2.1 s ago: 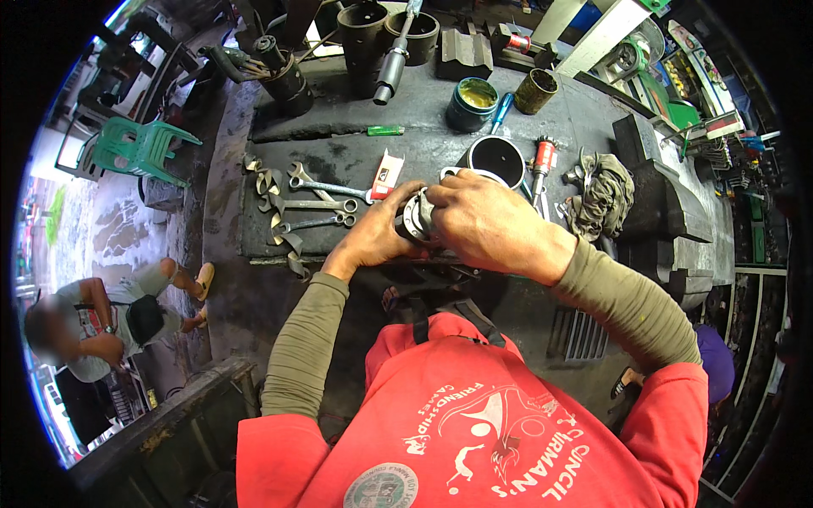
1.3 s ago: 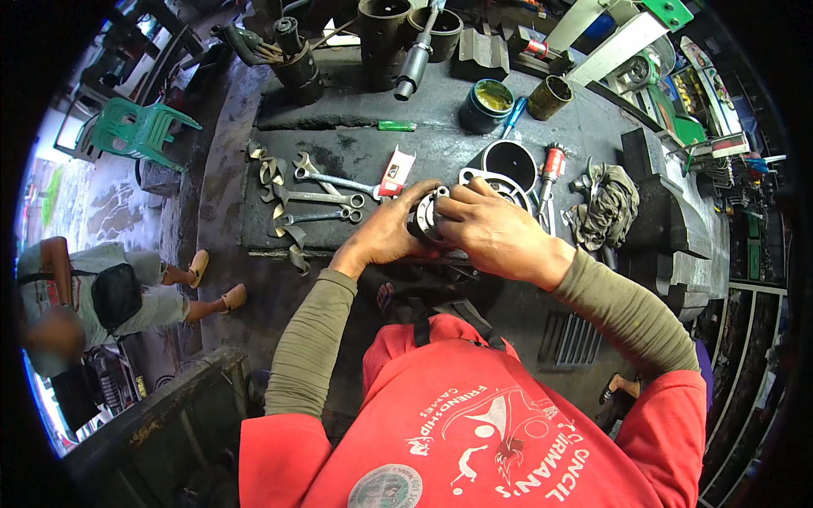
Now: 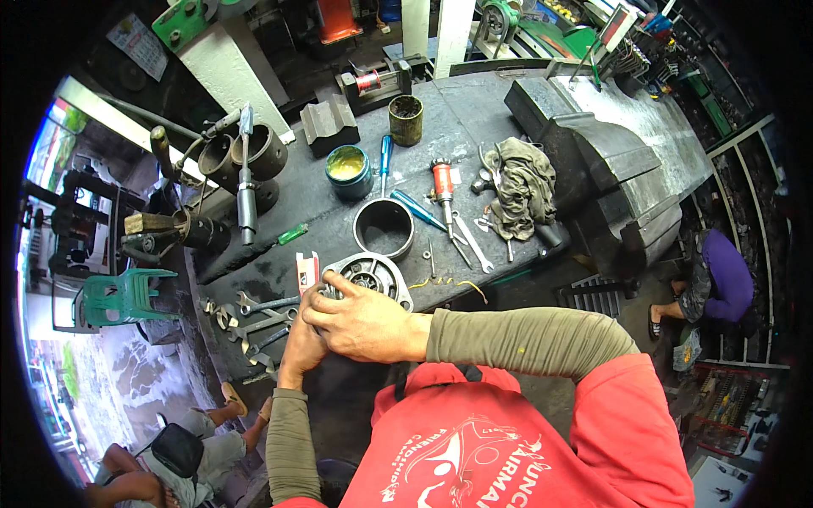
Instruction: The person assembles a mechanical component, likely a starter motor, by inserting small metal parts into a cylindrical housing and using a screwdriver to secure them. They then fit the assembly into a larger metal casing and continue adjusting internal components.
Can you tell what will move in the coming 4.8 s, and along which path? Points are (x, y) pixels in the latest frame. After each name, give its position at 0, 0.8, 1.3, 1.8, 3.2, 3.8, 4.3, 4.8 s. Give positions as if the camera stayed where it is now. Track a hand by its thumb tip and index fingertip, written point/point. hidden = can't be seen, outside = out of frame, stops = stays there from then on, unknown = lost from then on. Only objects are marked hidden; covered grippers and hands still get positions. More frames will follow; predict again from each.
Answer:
starter motor with silver flange: (360, 284) (370, 301) (381, 297) (375, 303) (377, 293) (372, 278) (371, 280) (387, 272)
long thin metal bolt: (432, 258) (441, 273) (338, 283) (316, 302) hidden hidden hidden hidden
left hand: (339, 324)/(325, 286) (359, 342)/(330, 288) (366, 335)/(343, 286) (371, 334)/(347, 283) (382, 326)/(361, 285) (383, 315)/(369, 270) (384, 313)/(366, 268) (377, 332)/(359, 294)
right hand: (343, 345)/(339, 333) (442, 278)/(437, 273) (398, 278)/(386, 269) (351, 301)/(346, 285) (349, 288)/(354, 276) (365, 266)/(356, 257) (361, 274)/(347, 265) (343, 309)/(343, 299)

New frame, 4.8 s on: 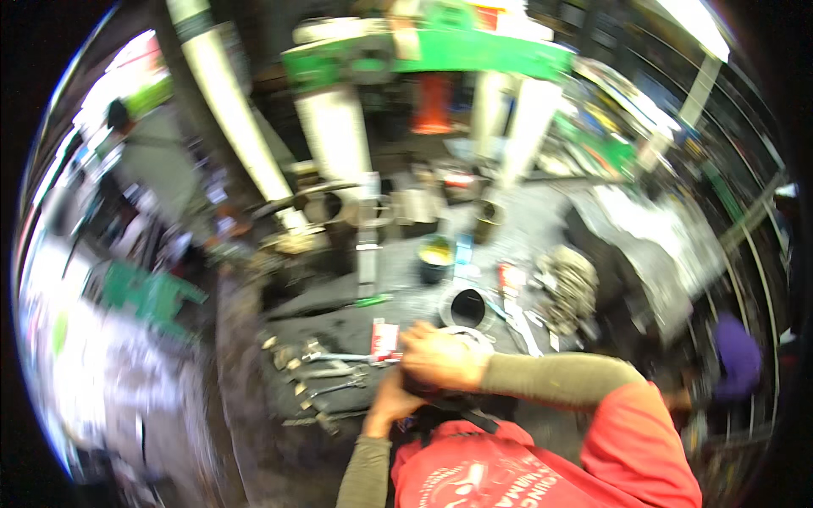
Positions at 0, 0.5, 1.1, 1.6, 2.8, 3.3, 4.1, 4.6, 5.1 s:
starter motor with silver flange: (455, 348) (436, 350) (420, 370) (421, 373) (461, 362) (454, 365) (446, 360) stops
crumpled greasy rag: (568, 288) (568, 288) (557, 272) (523, 231) stops
ball-peen hammer: (564, 308) (564, 308) (557, 306) (551, 304) (472, 339) (461, 348) (450, 355) stops
left hand: (438, 397)/(426, 363) (427, 387)/(409, 356) (425, 397)/(398, 355) (427, 394)/(400, 356) (449, 386)/(424, 346) (449, 386)/(425, 346) (445, 386)/(420, 348) stops
right hand: (420, 372)/(420, 363) (393, 367)/(395, 359) (569, 264)/(568, 241) (550, 313)/(550, 301) (469, 368)/(478, 352) (468, 367)/(480, 351) (462, 364)/(474, 352) stops

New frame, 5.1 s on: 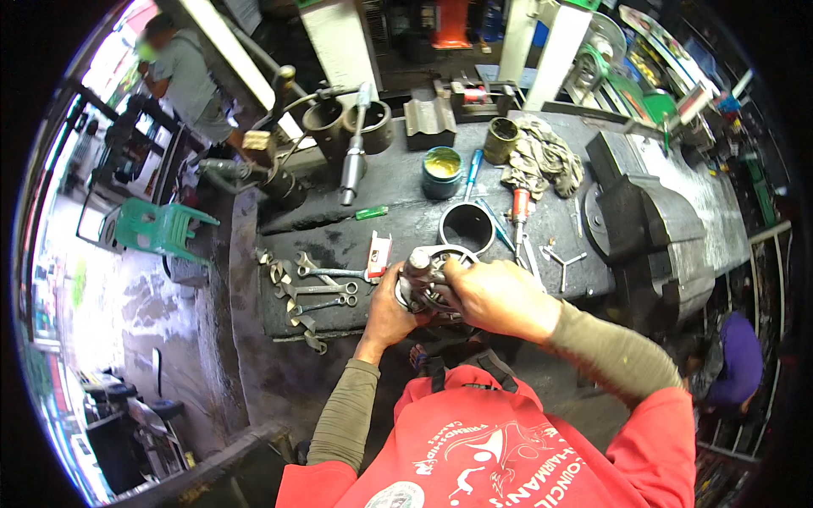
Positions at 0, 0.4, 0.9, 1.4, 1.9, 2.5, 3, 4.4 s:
starter motor with silver flange: (436, 282) (428, 285) (413, 295) (435, 289) (449, 290) (453, 287) (454, 282) (472, 248)
ball-peen hammer: (434, 278) (569, 212) (581, 248) stops
Y-shaped socket wrench: (564, 264) (564, 264) (561, 258) (587, 239) (392, 256) (383, 246) (381, 249) (373, 249)
left hand: (432, 315)/(409, 269) (427, 319)/(395, 265) (415, 322)/(387, 273) (431, 318)/(402, 272) (444, 312)/(418, 266) (426, 267)/(419, 255) (429, 263)/(424, 256) (458, 249)/(459, 238)
right hand: (446, 289)/(461, 274) (557, 213)/(566, 207) (554, 269)/(558, 263) (574, 255)/(577, 244) (442, 271)/(424, 266) (410, 259)/(430, 259) (415, 253)/(439, 241) (429, 216)/(408, 208)

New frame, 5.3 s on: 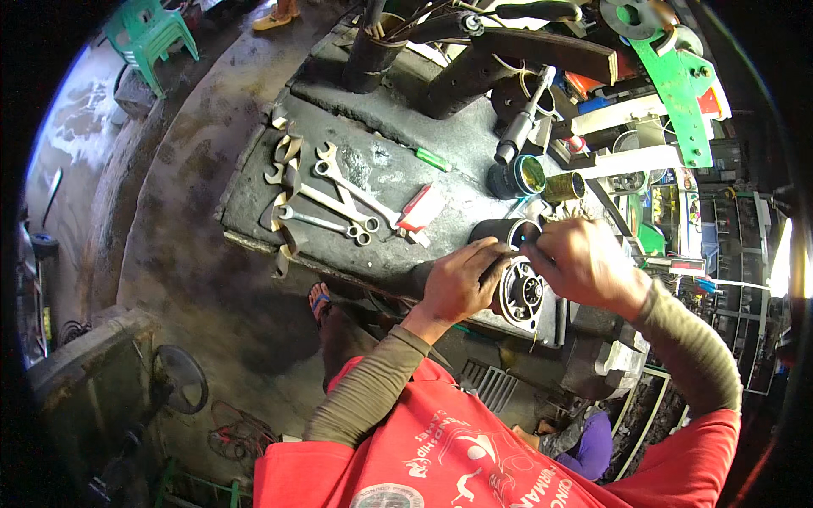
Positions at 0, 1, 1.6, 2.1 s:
left hand: (507, 264)/(505, 245) (511, 266)/(506, 248) (503, 266)/(498, 242) (489, 262)/(486, 249)
right hand: (540, 264)/(549, 255) (546, 258)/(551, 236) (519, 245)/(546, 259) (517, 247)/(531, 243)

